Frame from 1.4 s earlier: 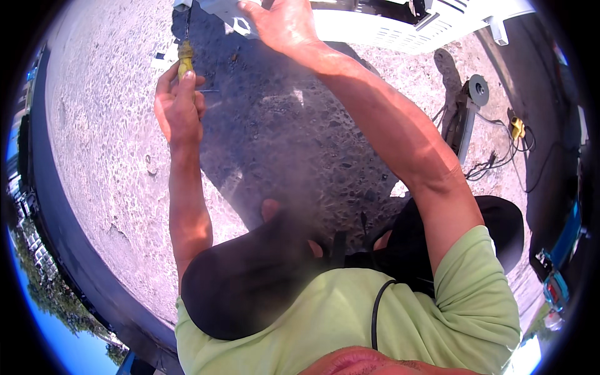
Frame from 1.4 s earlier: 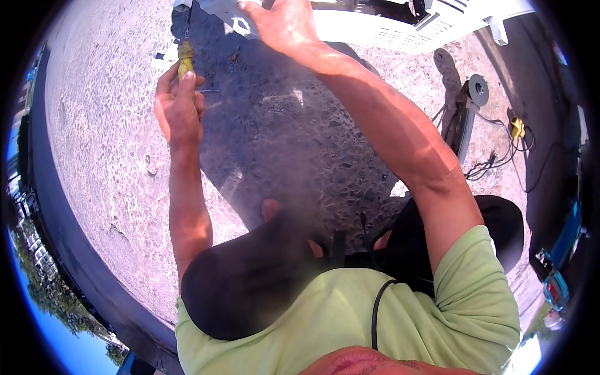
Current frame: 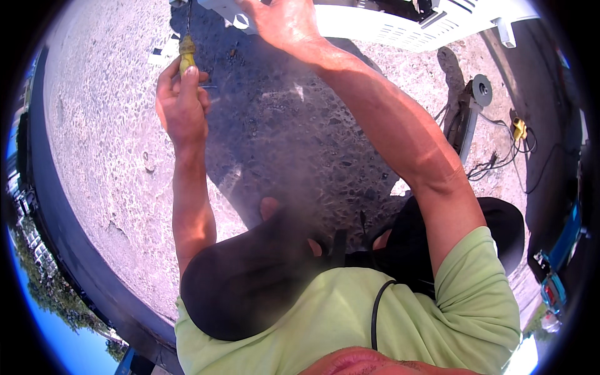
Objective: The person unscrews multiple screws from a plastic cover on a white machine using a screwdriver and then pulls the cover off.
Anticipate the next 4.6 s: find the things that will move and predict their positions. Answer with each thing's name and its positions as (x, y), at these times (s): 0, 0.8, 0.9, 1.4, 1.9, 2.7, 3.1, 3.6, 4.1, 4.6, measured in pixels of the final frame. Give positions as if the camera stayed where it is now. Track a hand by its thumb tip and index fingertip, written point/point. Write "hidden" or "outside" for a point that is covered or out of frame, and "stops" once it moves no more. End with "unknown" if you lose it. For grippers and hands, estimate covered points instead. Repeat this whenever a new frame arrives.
yellow-handled screwdriver: (187, 53) (192, 51) (192, 51) (191, 50) (189, 50) (185, 62) (198, 59) (195, 63) (200, 56) (197, 60)
left hand: (191, 69)/(185, 58) (199, 68)/(190, 58) (198, 68)/(189, 58) (197, 68)/(188, 58) (195, 68)/(187, 59) (196, 66)/(180, 61) (182, 80)/(220, 68) (205, 77)/(214, 80) (207, 77)/(207, 78) (208, 78)/(203, 77)
right hand: outside (252, 5)/outside (250, 8)/outside (248, 9)/outside (245, 12)/(255, 2) (182, 36)/(193, 43) (184, 19)/(182, 38) (189, 21)/(182, 40) (191, 16)/(182, 31) (189, 18)/(179, 31)

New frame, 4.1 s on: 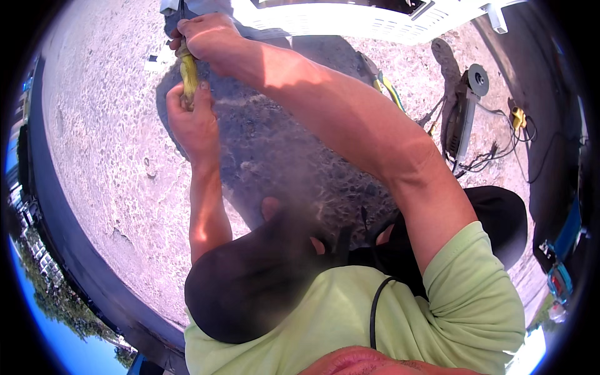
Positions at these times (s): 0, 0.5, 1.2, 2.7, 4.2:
left hand: (196, 85)/(196, 86) (196, 86)/(193, 86) (174, 89)/(197, 77) (177, 67)/(193, 58) (162, 6)/(164, 16)
right hand: (176, 27)/(169, 42) (174, 29)/(166, 43) (173, 28)/(164, 41) (213, 2)/(231, 3) (183, 84)/(189, 75)

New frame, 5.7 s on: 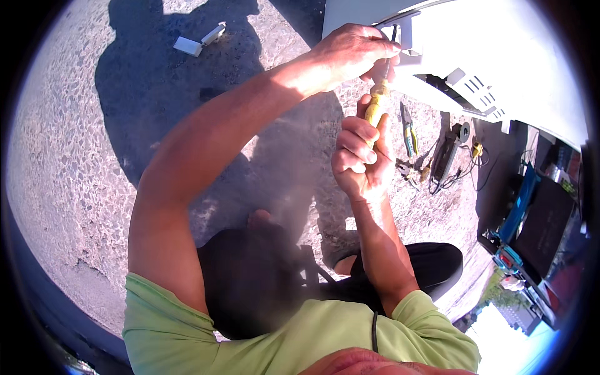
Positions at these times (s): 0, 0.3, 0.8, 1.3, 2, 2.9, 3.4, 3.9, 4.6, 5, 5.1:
yellow-handled screwdriver: (378, 98) (382, 99) (388, 93) (391, 88) (390, 91) (388, 96) (394, 98) stops
left hand: (396, 46)/(396, 61) (389, 40)/(396, 13) (399, 40)/(401, 51) (399, 38)/(404, 50) (397, 38)/(406, 50) (395, 39)/(407, 52) (320, 46)/(321, 49) (320, 38)/(322, 44) (338, 43)/(337, 49) stops
right hand: (388, 116)/(367, 97) (389, 104)/(373, 96) (405, 112)/(378, 93) (392, 103)/(375, 97) (389, 112)/(376, 108) (393, 113)/(377, 106) (404, 113)/(379, 105) (407, 114)/(383, 106) (407, 115)/(385, 108) (400, 109)/(390, 103) (396, 109)/(396, 103)

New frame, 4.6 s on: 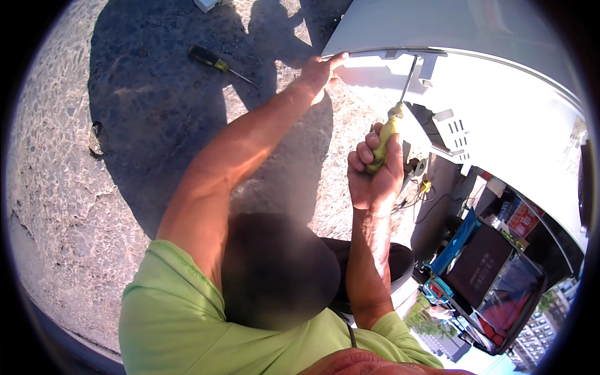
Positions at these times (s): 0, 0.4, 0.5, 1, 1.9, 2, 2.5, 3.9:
yellow-handled screwdriver: (393, 120) (389, 121) (391, 120) (390, 116) (388, 112) (385, 111) (383, 112) (316, 145)
left hand: (346, 55)/(339, 61) (343, 54)/(342, 58) (343, 54)/(342, 58) (343, 54)/(340, 58) (331, 48)/(338, 57) (324, 46)/(333, 55) (316, 106)/(314, 101) (253, 67)/(249, 62)
right hand: (398, 136)/(379, 125) (393, 129)/(384, 122) (388, 129)/(388, 124) (390, 126)/(384, 122) (386, 118)/(378, 117) (384, 115)/(376, 115) (380, 114)/(377, 115) (316, 153)/(314, 154)

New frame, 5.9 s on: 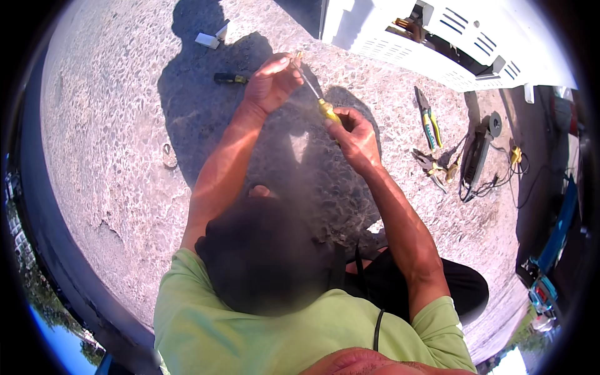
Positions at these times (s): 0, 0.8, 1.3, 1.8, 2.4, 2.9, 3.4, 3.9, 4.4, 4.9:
yellow-handled screwdriver: (326, 110) (324, 120) (326, 116) (323, 87) (343, 123) (496, 138) (508, 140) (512, 144) (511, 143) (506, 128)
left hand: (286, 61)/(291, 56) (286, 73)/(291, 71) (305, 68)/(309, 67) (318, 43)/(319, 44) (309, 67)/(311, 65) (376, 55)/(382, 52) (473, 48)/(469, 44) unknown
right hand: (329, 122)/(331, 116) (326, 128)/(327, 124) (324, 125)/(328, 122) (327, 93)/(329, 94) (348, 129)/(354, 126) (497, 154)/(492, 138) (510, 143)/(505, 134) (513, 142)/(502, 131) (511, 147)/(503, 138) (507, 133)/(503, 120)

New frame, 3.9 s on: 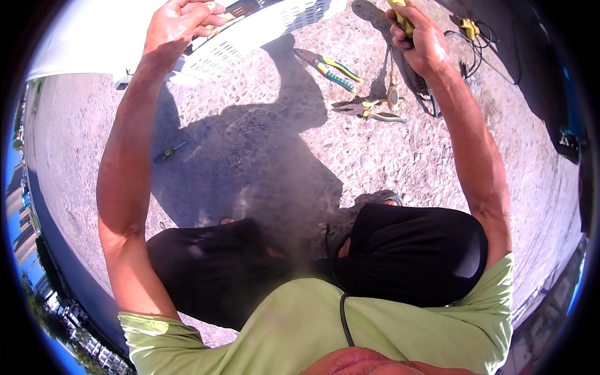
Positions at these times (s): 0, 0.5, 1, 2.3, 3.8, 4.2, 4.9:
yellow-handled screwdriver: (401, 13) (400, 13) (391, 4) (396, 7) (397, 3) (396, 4) (401, 6)
right hand: (394, 10)/(380, 12) (400, 17)/(389, 18) (394, 8)/(384, 0) (399, 14)/(388, 9) (398, 2)/(392, 2) outside/(387, 7) (406, 3)/(399, 7)

